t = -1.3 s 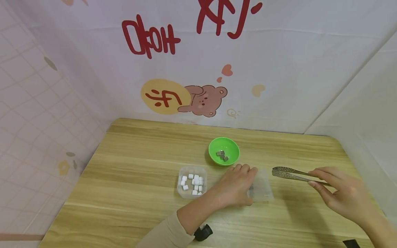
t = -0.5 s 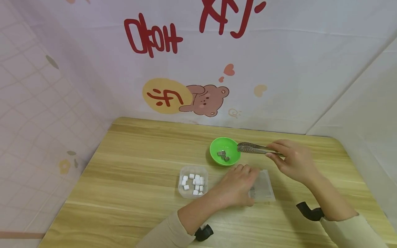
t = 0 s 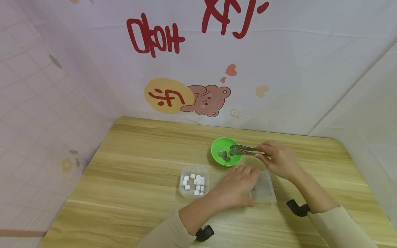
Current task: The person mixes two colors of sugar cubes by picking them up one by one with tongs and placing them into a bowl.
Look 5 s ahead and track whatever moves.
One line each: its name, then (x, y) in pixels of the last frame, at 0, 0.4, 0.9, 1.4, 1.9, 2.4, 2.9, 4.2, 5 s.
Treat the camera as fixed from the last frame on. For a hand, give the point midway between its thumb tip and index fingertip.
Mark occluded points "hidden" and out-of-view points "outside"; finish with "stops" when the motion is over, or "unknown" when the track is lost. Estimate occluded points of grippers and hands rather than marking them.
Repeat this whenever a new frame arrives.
metal tongs: (250, 151) (257, 151) (281, 156) (303, 169) (310, 179) (304, 188) (289, 190) (278, 186) (301, 185)
right hand: (258, 154) (265, 154) (287, 159) (311, 173) (317, 183) (308, 191) (295, 193) (283, 189) (310, 190)

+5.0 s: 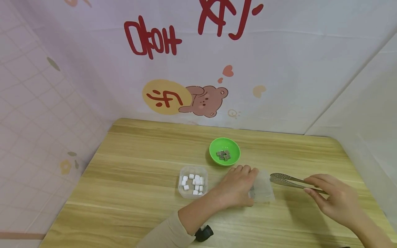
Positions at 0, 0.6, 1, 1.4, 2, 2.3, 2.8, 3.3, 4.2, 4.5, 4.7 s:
metal tongs: (298, 183) (298, 168) (279, 153) (257, 150) (254, 153) (264, 154) (282, 160) (297, 170) (287, 184) (277, 185) (276, 185)
brown sugar cube: (273, 178) (272, 162) (256, 148) (237, 148) (226, 159) stops
right hand: (307, 188) (308, 173) (288, 157) (264, 152) (259, 155) (270, 156) (288, 162) (301, 172) (293, 187) (286, 187) (285, 187)

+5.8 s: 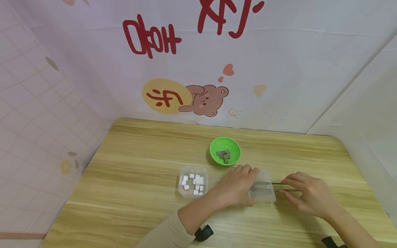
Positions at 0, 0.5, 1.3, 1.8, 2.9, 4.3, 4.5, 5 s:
metal tongs: (275, 187) (278, 186) (299, 183) (299, 170) (254, 154) (302, 172) (304, 177) (295, 185)
brown sugar cube: hidden hidden (273, 179) (274, 164) (221, 158) stops
right hand: (284, 189) (286, 189) (310, 188) (313, 175) (263, 156) (310, 175) (312, 181) (303, 187)

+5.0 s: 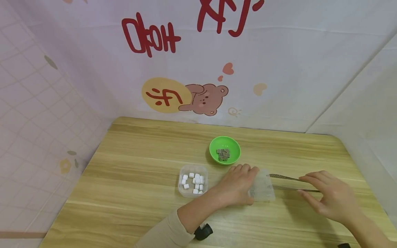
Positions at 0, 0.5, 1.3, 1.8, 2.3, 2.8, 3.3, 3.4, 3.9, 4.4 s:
metal tongs: (295, 185) (282, 183) (273, 182) (273, 183) (285, 184) (298, 181) (296, 163) (291, 159) (256, 151) (257, 151)
brown sugar cube: hidden hidden hidden hidden (261, 180) (274, 177) (271, 160) (267, 155) (236, 149) (227, 157)
right hand: (302, 187) (289, 186) (280, 185) (281, 186) (292, 188) (308, 186) (306, 167) (301, 162) (263, 152) (264, 152)

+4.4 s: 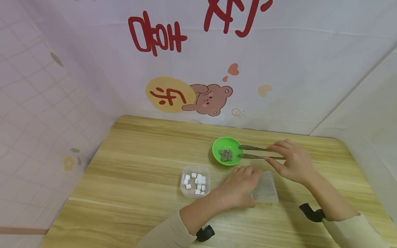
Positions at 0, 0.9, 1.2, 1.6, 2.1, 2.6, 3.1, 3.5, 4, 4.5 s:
metal tongs: (261, 153) (295, 163) (306, 174) (302, 186) (288, 187) (283, 187) (277, 186) (276, 186) (287, 187) (304, 183)
brown sugar cube: hidden hidden hidden hidden hidden hidden hidden hidden (262, 184) (278, 177)
right hand: (268, 154) (303, 167) (315, 178) (309, 190) (298, 191) (292, 189) (284, 190) (284, 190) (295, 192) (315, 188)

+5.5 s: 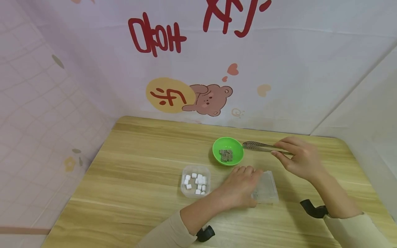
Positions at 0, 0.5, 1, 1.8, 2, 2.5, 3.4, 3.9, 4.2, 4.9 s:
metal tongs: (267, 148) (260, 150) (280, 158) (304, 178) (302, 184) (283, 190) (280, 188) (276, 187) (277, 188) (287, 187)
brown sugar cube: (246, 145) (232, 153) stops
right hand: (274, 151) (269, 151) (287, 161) (314, 182) (309, 187) (291, 194) (288, 191) (284, 191) (284, 191) (295, 192)

